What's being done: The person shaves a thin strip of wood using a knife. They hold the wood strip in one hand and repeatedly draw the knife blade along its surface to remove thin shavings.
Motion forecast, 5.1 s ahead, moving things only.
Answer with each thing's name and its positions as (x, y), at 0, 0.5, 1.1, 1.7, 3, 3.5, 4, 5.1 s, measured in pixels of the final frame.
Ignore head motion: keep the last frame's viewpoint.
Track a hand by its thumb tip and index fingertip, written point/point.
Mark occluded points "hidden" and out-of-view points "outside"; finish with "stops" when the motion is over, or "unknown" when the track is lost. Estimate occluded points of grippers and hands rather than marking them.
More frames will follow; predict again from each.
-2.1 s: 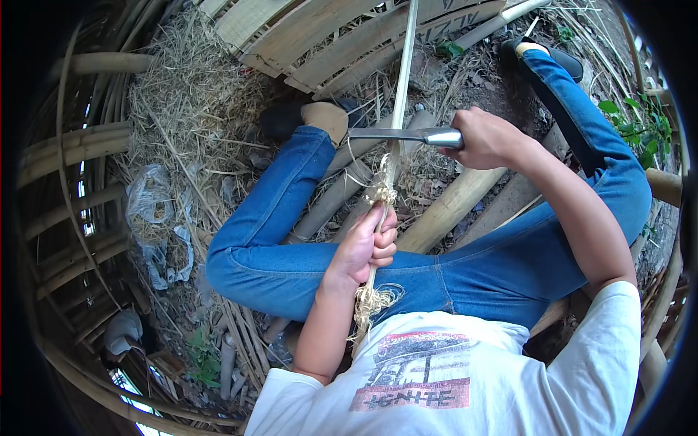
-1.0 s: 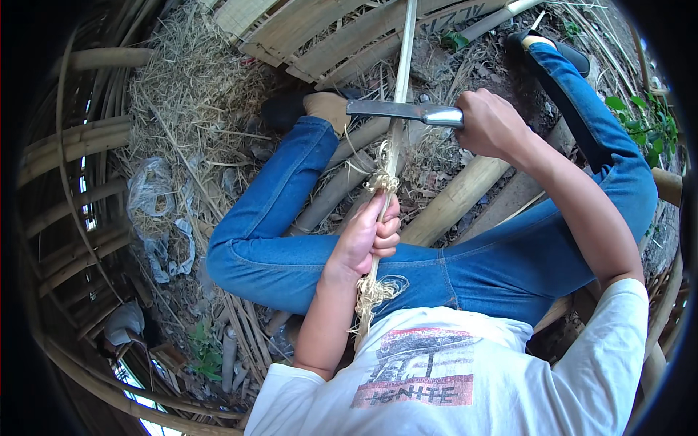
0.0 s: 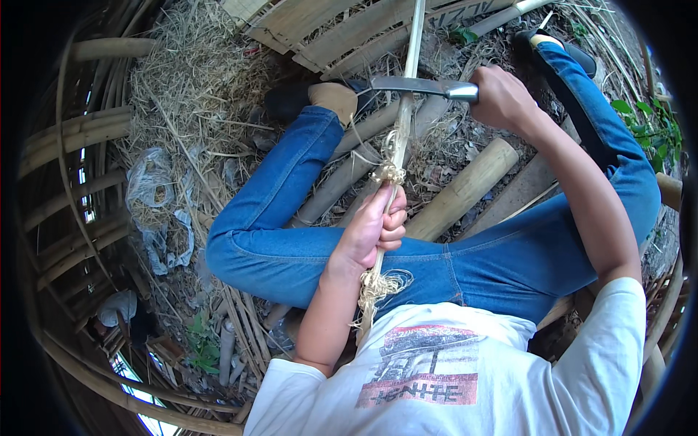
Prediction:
knife with metal handle: (441, 88) (438, 94) (444, 75) (444, 79) (441, 75) (420, 88) (415, 97) (430, 96)
right hand: (480, 102)/(479, 97) (479, 104)/(478, 96) (482, 91)/(484, 83) (485, 88)/(487, 80) (466, 91)/(483, 93) (450, 111)/(461, 104) (445, 117)/(457, 109) (467, 109)/(472, 105)

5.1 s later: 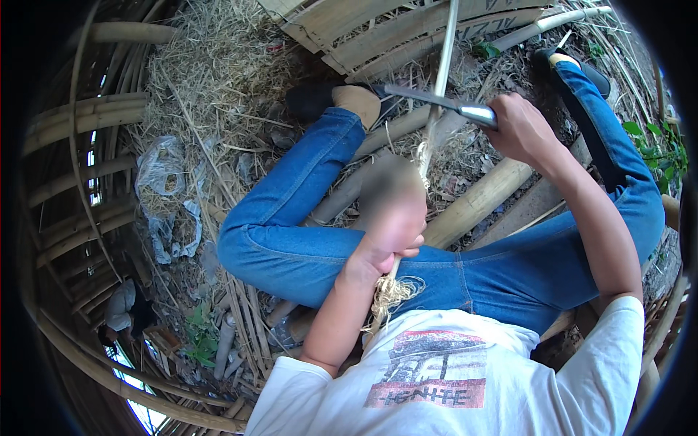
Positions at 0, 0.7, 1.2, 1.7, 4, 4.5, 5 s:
knife with metal handle: (453, 105) (470, 93) (474, 92) (490, 66) (451, 116) (478, 82) (458, 109)
right hand: (488, 121)/(493, 117) (502, 111)/(504, 107) (500, 108)/(502, 101) (510, 83)/(516, 81) (490, 124)/(489, 118) (509, 100)/(507, 90) (493, 123)/(494, 118)

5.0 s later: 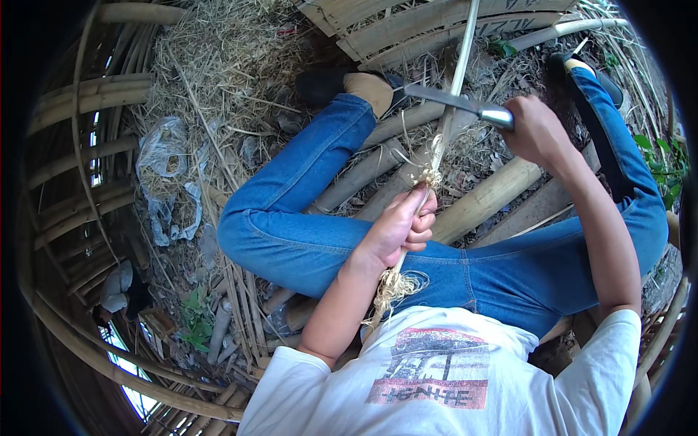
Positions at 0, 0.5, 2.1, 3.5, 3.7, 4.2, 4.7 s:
knife with metal handle: (472, 107) (463, 126) (479, 103) (484, 76) (486, 68) (483, 79) (470, 99)
right hand: (507, 124)/(507, 118) (497, 140)/(500, 135) (512, 118)/(512, 113) (515, 104)/(516, 98) (515, 93)/(516, 86) (513, 99)/(514, 94) (504, 116)/(505, 109)

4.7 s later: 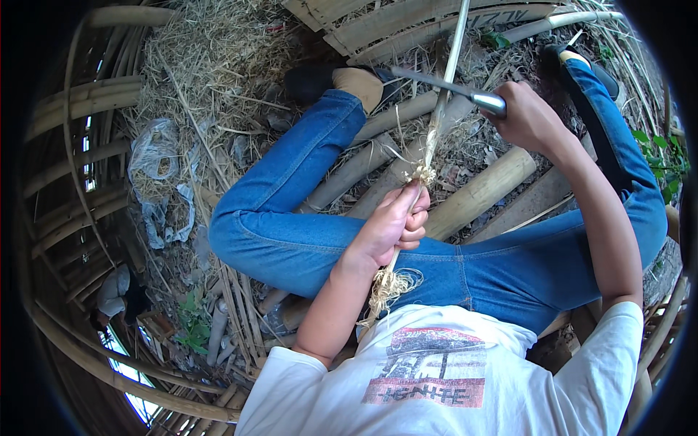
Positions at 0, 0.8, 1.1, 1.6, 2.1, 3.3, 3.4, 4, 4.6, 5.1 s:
knife with metal handle: (464, 92) (463, 77) (471, 58) (458, 86) (473, 67) (479, 58) (481, 60) (452, 95) (447, 95) (489, 50)
right hand: (500, 108)/(500, 101) (501, 97)/(503, 93) (508, 79)/(513, 76) (496, 101)/(499, 97) (513, 94)/(511, 88) (507, 86)/(515, 81) (508, 87)/(514, 82) (491, 113)/(500, 108) (487, 116)/(499, 111) (519, 73)/(521, 67)

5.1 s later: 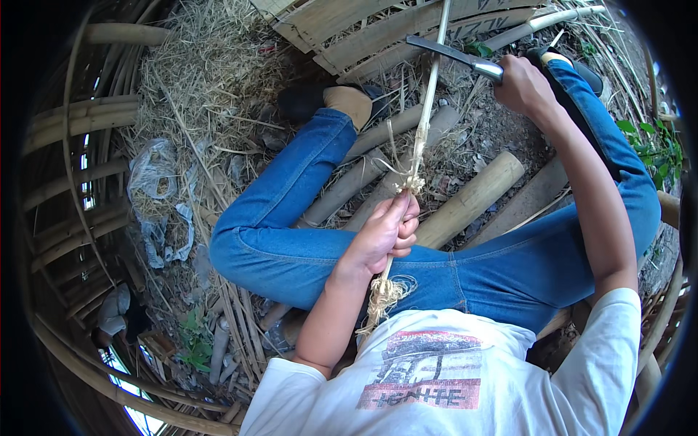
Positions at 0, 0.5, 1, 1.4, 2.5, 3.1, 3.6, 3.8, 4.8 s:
knife with metal handle: (469, 60) (465, 65) (464, 63) (468, 69) (459, 84) (464, 62) (463, 39) (469, 46) (472, 54)
right hand: (499, 80)/(501, 74) (503, 82)/(505, 76) (494, 86)/(499, 81) (490, 86)/(501, 85) (487, 103)/(490, 97) (489, 84)/(491, 83) (490, 59)/(494, 56) (497, 63)/(496, 53) (489, 70)/(494, 67)

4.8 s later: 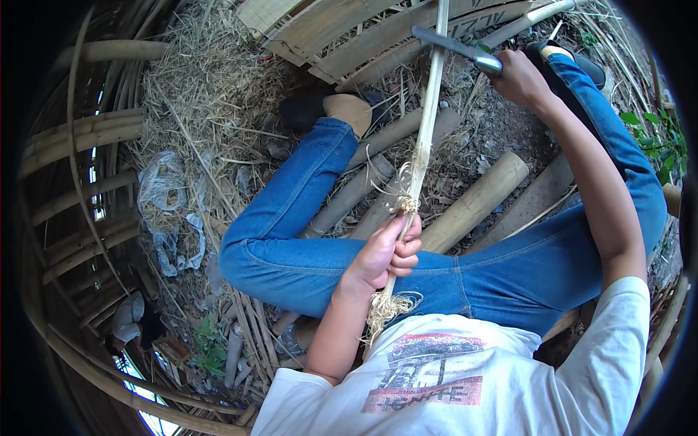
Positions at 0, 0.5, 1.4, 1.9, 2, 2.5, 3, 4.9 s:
knife with metal handle: (471, 53) (472, 40) (485, 31) (475, 34) (474, 33) (466, 48) (472, 38) (471, 31)
right hand: (489, 69)/(494, 65) (494, 60)/(495, 57) (508, 44)/(511, 36) (497, 54)/(502, 47) (496, 55)/(501, 48) (502, 58)/(499, 49) (507, 50)/(506, 41) (493, 50)/(495, 44)

